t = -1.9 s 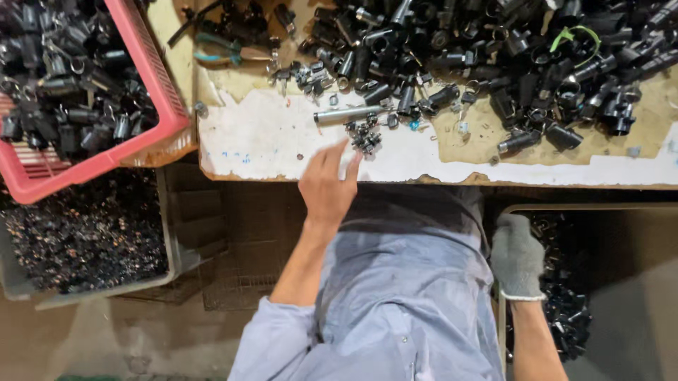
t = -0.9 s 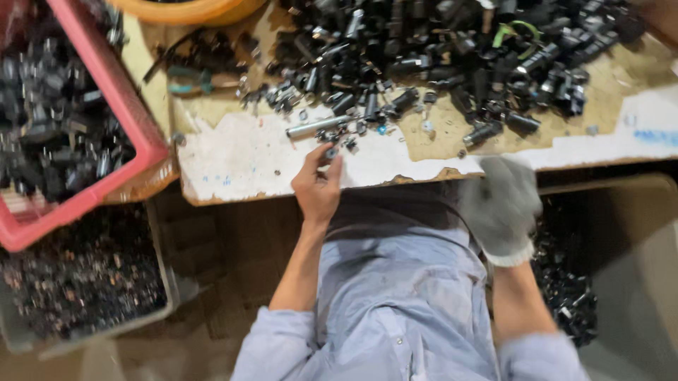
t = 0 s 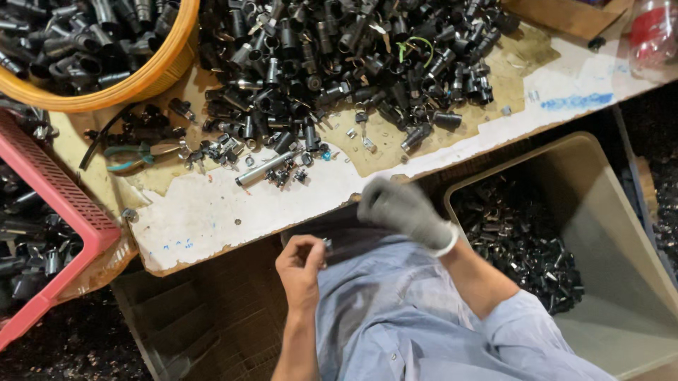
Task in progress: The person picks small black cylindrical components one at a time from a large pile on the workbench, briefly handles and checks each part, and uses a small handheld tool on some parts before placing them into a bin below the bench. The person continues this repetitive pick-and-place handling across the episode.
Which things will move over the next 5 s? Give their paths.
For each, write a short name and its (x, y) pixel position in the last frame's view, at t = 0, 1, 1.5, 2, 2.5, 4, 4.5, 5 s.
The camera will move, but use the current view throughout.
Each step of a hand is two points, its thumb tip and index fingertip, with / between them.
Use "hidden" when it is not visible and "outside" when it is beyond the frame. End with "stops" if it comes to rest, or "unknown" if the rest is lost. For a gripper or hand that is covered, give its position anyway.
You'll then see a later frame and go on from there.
small black and metal lock insert: hidden hidden (281, 173) (239, 197) (280, 210) hidden hidden hidden
black cylindrical lock housing: hidden hidden hidden (307, 129) (367, 216) (361, 224) hidden hidden
small black and metal lock insert: hidden hidden hidden hidden hidden hidden (278, 171) (246, 200)
left hand: (323, 245)/(321, 244) (291, 202)/(284, 198) (286, 178)/(271, 167) (249, 192)/(235, 188) (275, 214)/(272, 201) (347, 223)/(345, 218) (284, 180)/(269, 165) (255, 186)/(242, 176)
right hand: (370, 205)/(366, 198) (420, 217)/(413, 214) (371, 177)/(358, 160) (311, 139)/(304, 124) (356, 212)/(363, 204) (370, 232)/(361, 204) (448, 198)/(448, 189) (374, 125)/(379, 95)

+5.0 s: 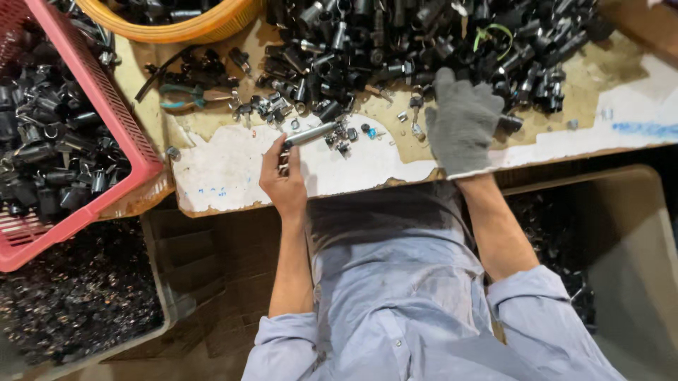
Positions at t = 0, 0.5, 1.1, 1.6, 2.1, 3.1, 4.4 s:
small black and metal lock insert: (284, 160) (285, 159) (379, 215) hidden hidden hidden hidden
black cylindrical lock housing: hidden (477, 137) (385, 218) (390, 207) hidden hidden hidden
small black and metal lock insert: hidden hidden hidden hidden hidden (282, 151) (378, 203)
black cylindrical lock housing: hidden hidden hidden hidden hidden (380, 69) (381, 211)
left hand: (295, 149)/(285, 136) (296, 145)/(289, 141) (380, 216)/(379, 206) (369, 206)/(368, 198) (332, 148)/(324, 127) (293, 137)/(290, 128) (379, 208)/(375, 193)
right hand: (427, 111)/(441, 79) (444, 132)/(456, 124) (383, 222)/(377, 190) (401, 223)/(395, 193) (478, 205)/(479, 195) (382, 77)/(386, 49) (384, 219)/(377, 178)

